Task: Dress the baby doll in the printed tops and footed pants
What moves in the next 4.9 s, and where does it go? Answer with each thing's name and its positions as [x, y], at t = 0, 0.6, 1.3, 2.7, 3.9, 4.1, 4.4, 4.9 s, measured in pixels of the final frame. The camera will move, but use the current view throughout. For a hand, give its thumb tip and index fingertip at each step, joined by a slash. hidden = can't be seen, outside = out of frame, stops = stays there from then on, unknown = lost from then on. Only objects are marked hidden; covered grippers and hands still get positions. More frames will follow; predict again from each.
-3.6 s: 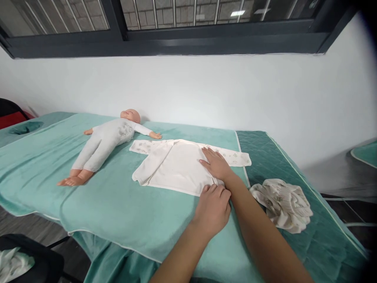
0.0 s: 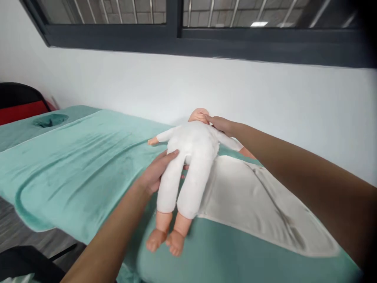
baby doll with white cloth body: [191, 149] [266, 182] [258, 189] [280, 204] [273, 188] stops
white printed baby top: [244, 197] [244, 197] [220, 200] [230, 194] [312, 223] [312, 224] [276, 178] [268, 188]
left hand: [177, 149]/[183, 153] [271, 199]/[254, 185] [219, 172]/[217, 166] [214, 167]/[210, 164] [248, 150]/[246, 155] [256, 156]/[256, 156] [304, 192]/[310, 193] [270, 224]/[268, 228]

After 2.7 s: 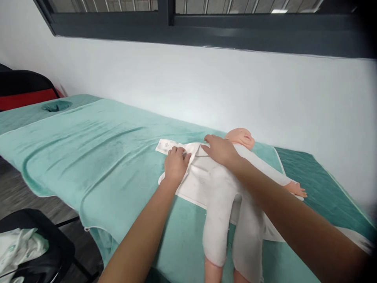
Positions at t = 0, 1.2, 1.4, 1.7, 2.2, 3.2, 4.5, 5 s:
baby doll with white cloth body: [233, 185] [228, 171] [228, 171] [228, 171] [228, 171] [214, 158] [210, 158] [208, 158]
white printed baby top: [197, 177] [253, 200] [251, 200] [214, 156] [213, 166] [251, 205] hidden hidden
left hand: [188, 153]/[186, 151] [217, 139]/[215, 143] [221, 143]/[221, 143] [246, 172]/[252, 174] [214, 197]/[214, 201] [258, 169]/[262, 167] [256, 162]/[257, 158] [255, 166]/[253, 164]
right hand: [204, 145]/[206, 142] [255, 159]/[248, 156] [246, 163]/[240, 156] [246, 164]/[240, 157] [244, 164]/[239, 157] [241, 173]/[236, 154] unknown

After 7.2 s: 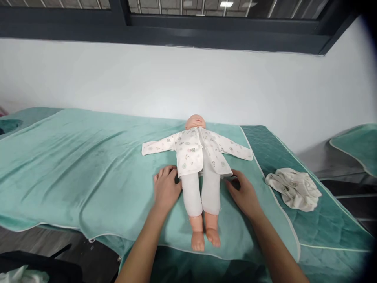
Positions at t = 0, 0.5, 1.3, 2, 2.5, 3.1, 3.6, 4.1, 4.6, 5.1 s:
baby doll with white cloth body: [201, 160] [201, 160] [201, 160] [201, 160] [201, 158] [204, 150] stops
white printed baby top: [196, 152] [197, 154] [196, 155] [198, 154] [200, 150] [204, 143] [202, 142] stops
left hand: [179, 178]/[180, 174] [173, 180]/[174, 180] [174, 183]/[176, 183] [168, 156]/[172, 160] [184, 144]/[187, 143] [189, 139]/[189, 136] [187, 138]/[188, 137] [180, 136]/[183, 135] [158, 139]/[156, 136] [172, 139]/[167, 131]
right hand: [228, 180]/[228, 171] [229, 180]/[230, 177] [214, 183]/[206, 170] [229, 154]/[227, 155] [229, 146]/[222, 148] [231, 139]/[222, 137] [228, 140]/[220, 136] [228, 143]/[227, 140] [250, 146]/[251, 142] [212, 154]/[215, 139]

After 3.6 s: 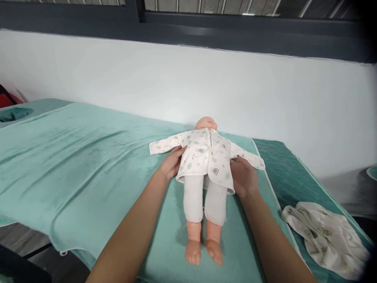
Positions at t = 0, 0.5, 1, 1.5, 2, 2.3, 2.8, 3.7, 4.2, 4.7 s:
white printed baby top: [205, 155] [205, 156] [205, 156] [202, 155] [205, 149] [205, 148] [232, 162] [238, 173] stops
left hand: [189, 147]/[190, 146] [181, 144]/[185, 143] [156, 144]/[155, 141] [171, 147]/[166, 137] [200, 178]/[208, 165] [200, 166]/[203, 165] [159, 156]/[154, 155] [168, 168]/[162, 159] [168, 166]/[169, 165] [169, 171]/[171, 164]
right hand: [238, 156]/[229, 150] [237, 159]/[237, 155] [264, 167]/[266, 161] [216, 172]/[221, 155] [211, 177]/[213, 175] [209, 181]/[211, 177] [249, 167]/[250, 169] [260, 190]/[264, 186] [253, 190]/[252, 188] [251, 192]/[255, 184]

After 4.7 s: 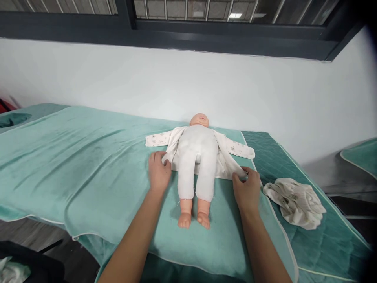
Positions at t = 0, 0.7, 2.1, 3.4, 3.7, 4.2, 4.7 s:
white printed footed pants: [296, 202] [296, 202] [296, 202] [293, 197] [289, 199] [295, 224] outside
left hand: [166, 160]/[167, 154] [172, 166]/[178, 168] [170, 167]/[177, 170] [174, 215]/[175, 201] [202, 234]/[206, 213] [203, 218]/[210, 209] [226, 262]/[227, 199]
right hand: [236, 173]/[240, 167] [216, 178]/[216, 179] [231, 172]/[231, 169] [301, 198]/[314, 200] [296, 199]/[302, 205] [351, 207]/[335, 215] unknown

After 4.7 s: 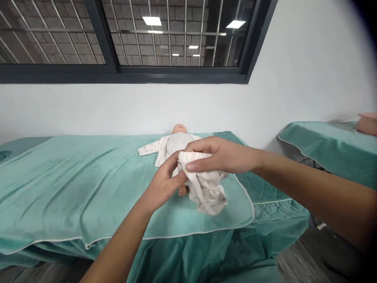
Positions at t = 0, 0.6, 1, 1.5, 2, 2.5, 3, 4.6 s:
white printed footed pants: [204, 182] [179, 189] [172, 194] [177, 195] [180, 192] [183, 191] [182, 187] [189, 193]
left hand: [190, 170]/[190, 155] [178, 167]/[182, 164] [183, 162]/[187, 157] [182, 164]/[184, 158] [178, 166]/[180, 160] [185, 179]/[191, 174] [181, 160]/[184, 156] [195, 185]/[198, 175]
right hand: [188, 170]/[187, 170] [202, 131]/[202, 140] [184, 154]/[183, 161] [183, 187]/[177, 181] [187, 165]/[178, 168] [191, 155]/[183, 151] [187, 178]/[179, 175] [202, 175]/[200, 171]

